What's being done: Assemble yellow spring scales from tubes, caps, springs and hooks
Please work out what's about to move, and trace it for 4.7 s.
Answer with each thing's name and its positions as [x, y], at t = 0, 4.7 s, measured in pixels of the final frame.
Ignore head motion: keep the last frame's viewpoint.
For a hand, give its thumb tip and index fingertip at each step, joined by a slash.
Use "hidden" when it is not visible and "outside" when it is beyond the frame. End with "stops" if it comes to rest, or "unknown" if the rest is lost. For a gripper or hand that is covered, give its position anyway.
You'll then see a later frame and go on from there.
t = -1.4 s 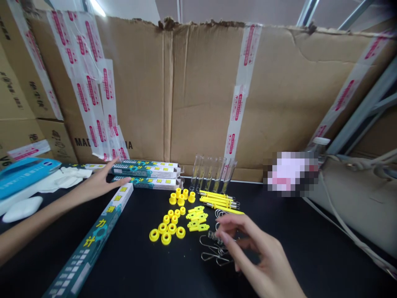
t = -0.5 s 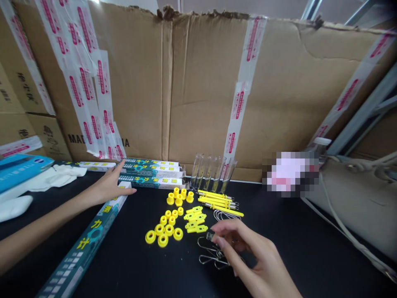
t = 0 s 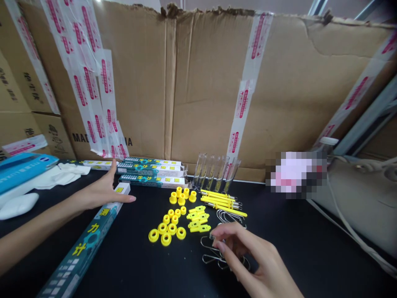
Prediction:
left hand: [134, 190]/[120, 160] [180, 261]/[178, 272]
right hand: [220, 243]/[213, 241] [232, 230]/[225, 234]

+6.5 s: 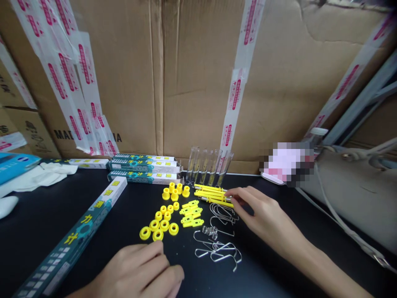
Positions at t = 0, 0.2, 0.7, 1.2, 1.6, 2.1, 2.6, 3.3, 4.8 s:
yellow rod with spring: [220, 203] [220, 203] [221, 203] [215, 206] [204, 225] [191, 236] [184, 253] [173, 230] [173, 244]
yellow ring cap: [174, 228] [174, 228] [174, 228] [174, 228] [174, 228] [174, 228] [174, 228] hidden [169, 243]
left hand: [173, 270]/[180, 276] [172, 259]/[179, 270] [172, 256]/[180, 267] [170, 251]/[177, 263] [174, 244]/[173, 242] [183, 266]/[182, 230] [179, 260]/[180, 266] [162, 241]/[174, 251] [176, 249]/[174, 255]
right hand: [233, 200]/[226, 199] [233, 201]/[227, 200] [238, 205]/[238, 208] [234, 207]/[235, 212] [221, 214]/[224, 222] [212, 238]/[215, 233] [208, 240]/[208, 238] [174, 232]/[173, 230] [211, 237]/[202, 221]

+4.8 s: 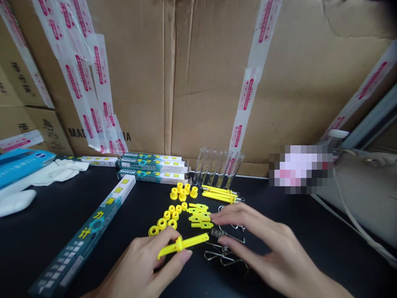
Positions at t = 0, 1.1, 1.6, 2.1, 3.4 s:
yellow rod with spring: [183, 244] [183, 244] [180, 250] [175, 255] [182, 268]
left hand: [186, 250]/[184, 255] [166, 245]/[176, 267] [182, 248]/[176, 268] [184, 252]/[183, 257] [189, 268]/[190, 271]
right hand: [223, 239]/[214, 222] [240, 203]/[232, 202] [236, 209]/[228, 209] [233, 212]/[225, 213] [214, 257]/[209, 262]

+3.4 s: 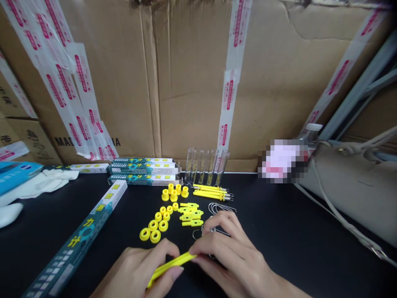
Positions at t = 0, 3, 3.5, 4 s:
yellow rod with spring: [170, 265] hidden hidden [156, 254]
right hand: [197, 251]/[194, 256] [223, 205]/[213, 206] [232, 255]/[221, 255] [231, 258]/[224, 261]

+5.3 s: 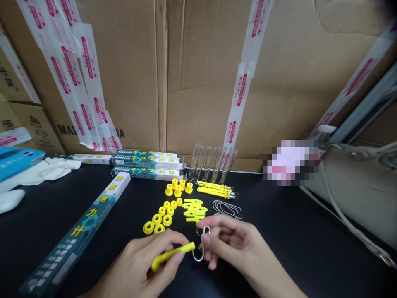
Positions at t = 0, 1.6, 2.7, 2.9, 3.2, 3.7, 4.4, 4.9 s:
yellow rod with spring: [171, 254] [186, 250] [186, 249] [188, 248] [189, 252] [183, 262] [180, 271] [177, 274]
metal wire hook: [201, 245] hidden [192, 248] [192, 247] [187, 245] [192, 249] [190, 251] [187, 253]
left hand: [180, 253]/[190, 254] [180, 258]/[190, 254] [189, 250]/[181, 267] [191, 255]/[181, 270] [191, 255]/[182, 270] [188, 260]/[181, 273] [179, 266]/[179, 279] [177, 265]/[176, 279]

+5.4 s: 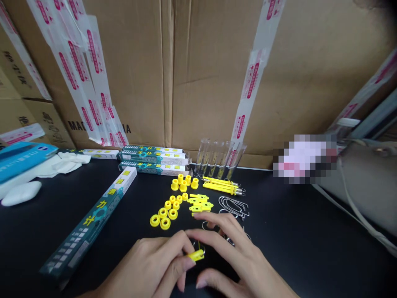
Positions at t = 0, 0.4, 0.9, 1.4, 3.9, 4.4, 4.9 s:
yellow rod with spring: [194, 257] [178, 259] [177, 254] [171, 249] [183, 230] [179, 240] [177, 249]
yellow ring cap: hidden hidden hidden hidden [196, 266] [181, 277] hidden
metal wire hook: [199, 246] [207, 259] [204, 255] [198, 246] hidden hidden hidden
left hand: [186, 252]/[185, 278] [193, 261]/[191, 261] [191, 253]/[187, 257] [186, 245]/[183, 245] [189, 225]/[198, 207] [195, 231]/[201, 239] [192, 234]/[204, 249]
right hand: [195, 273]/[192, 240] [206, 265]/[205, 262] [228, 207]/[231, 224] [226, 223]/[221, 211] unknown

